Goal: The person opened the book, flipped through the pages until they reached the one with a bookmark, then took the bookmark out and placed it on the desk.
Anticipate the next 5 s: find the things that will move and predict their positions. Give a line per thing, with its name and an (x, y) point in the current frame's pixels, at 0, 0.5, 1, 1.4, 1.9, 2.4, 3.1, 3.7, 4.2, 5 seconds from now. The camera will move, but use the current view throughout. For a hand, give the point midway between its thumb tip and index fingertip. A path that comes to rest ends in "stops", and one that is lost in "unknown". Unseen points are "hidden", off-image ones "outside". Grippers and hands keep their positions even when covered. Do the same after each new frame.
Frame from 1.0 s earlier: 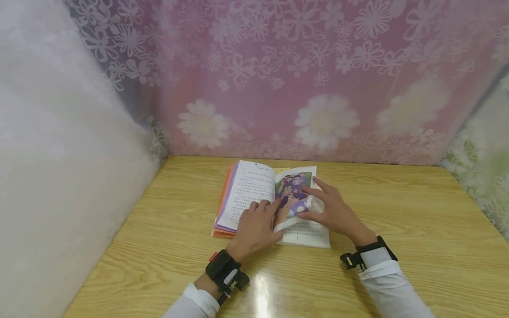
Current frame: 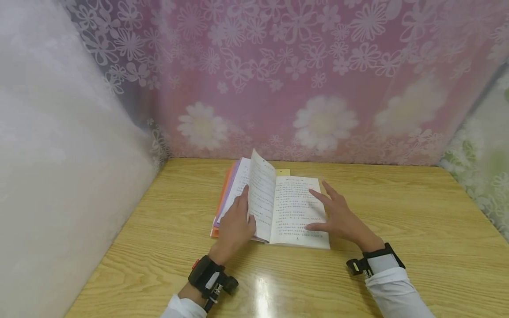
left hand: (253, 201) (242, 202) (241, 205) (240, 213) (242, 213) (257, 220) (281, 230) (274, 219) (250, 205) (243, 210)

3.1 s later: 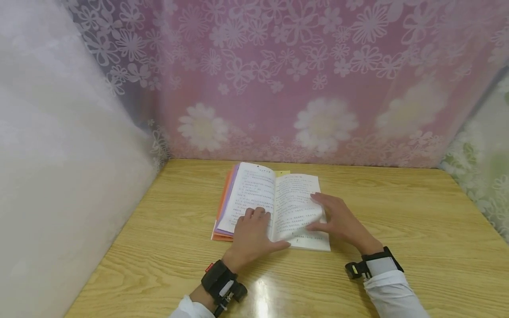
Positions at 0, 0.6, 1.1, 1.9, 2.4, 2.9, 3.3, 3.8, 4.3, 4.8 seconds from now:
left hand: (281, 232) (274, 221) (250, 207) (244, 211) (252, 215) (262, 224) (280, 227) (279, 224) (271, 219) (264, 213)
right hand: (313, 211) (311, 205) (314, 211) (317, 222) (316, 224) (314, 221) (311, 214) (306, 208) stops

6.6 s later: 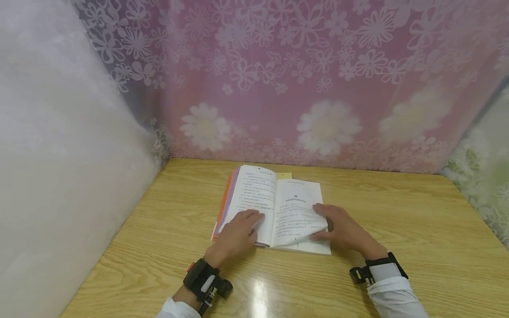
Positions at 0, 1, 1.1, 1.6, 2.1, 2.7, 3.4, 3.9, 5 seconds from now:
left hand: (263, 222) (283, 224) (282, 223) (274, 219) (250, 209) (238, 212) (244, 217) (251, 222) (277, 225)
right hand: (316, 220) (306, 206) (304, 205) (306, 210) (309, 217) (316, 225) (319, 227) (317, 219) (311, 210)

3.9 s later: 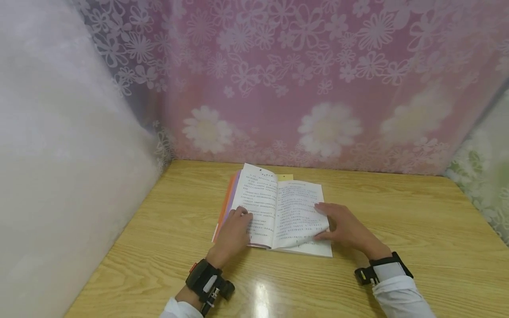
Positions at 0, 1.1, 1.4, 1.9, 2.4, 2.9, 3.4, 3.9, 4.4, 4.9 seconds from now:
left hand: (253, 224) (278, 227) (275, 222) (258, 215) (242, 212) (251, 213) (258, 223) (279, 230) (284, 224) (277, 221)
right hand: (318, 221) (312, 211) (315, 209) (317, 214) (320, 226) (320, 232) (317, 227) (316, 218) (311, 211) (315, 208)

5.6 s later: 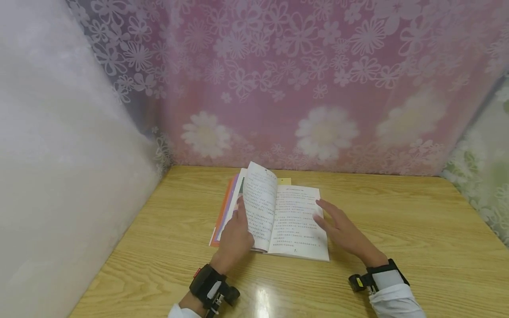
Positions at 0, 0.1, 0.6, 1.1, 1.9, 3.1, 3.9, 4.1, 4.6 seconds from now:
left hand: (248, 215) (245, 215) (244, 217) (253, 220) (261, 227) (279, 232) (267, 220) (261, 218) (245, 214)
right hand: (319, 209) (319, 211) (313, 230) unknown

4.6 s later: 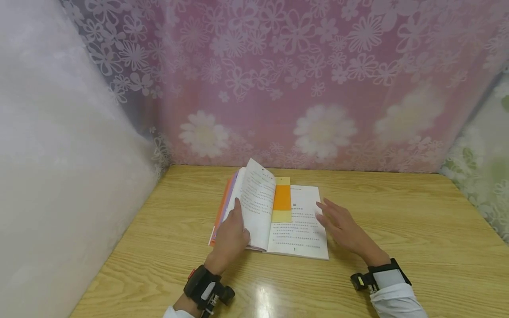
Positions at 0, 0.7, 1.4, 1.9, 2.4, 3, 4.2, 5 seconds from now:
yellow and orange bookmark: (282, 199) (282, 199) (282, 199) (282, 199) (282, 199) (279, 200) (342, 190) (353, 203)
left hand: (243, 213) (239, 215) (246, 227) stops
right hand: (321, 209) (319, 212) (315, 208) (306, 199) (295, 198) (290, 203) (355, 195) (366, 209)

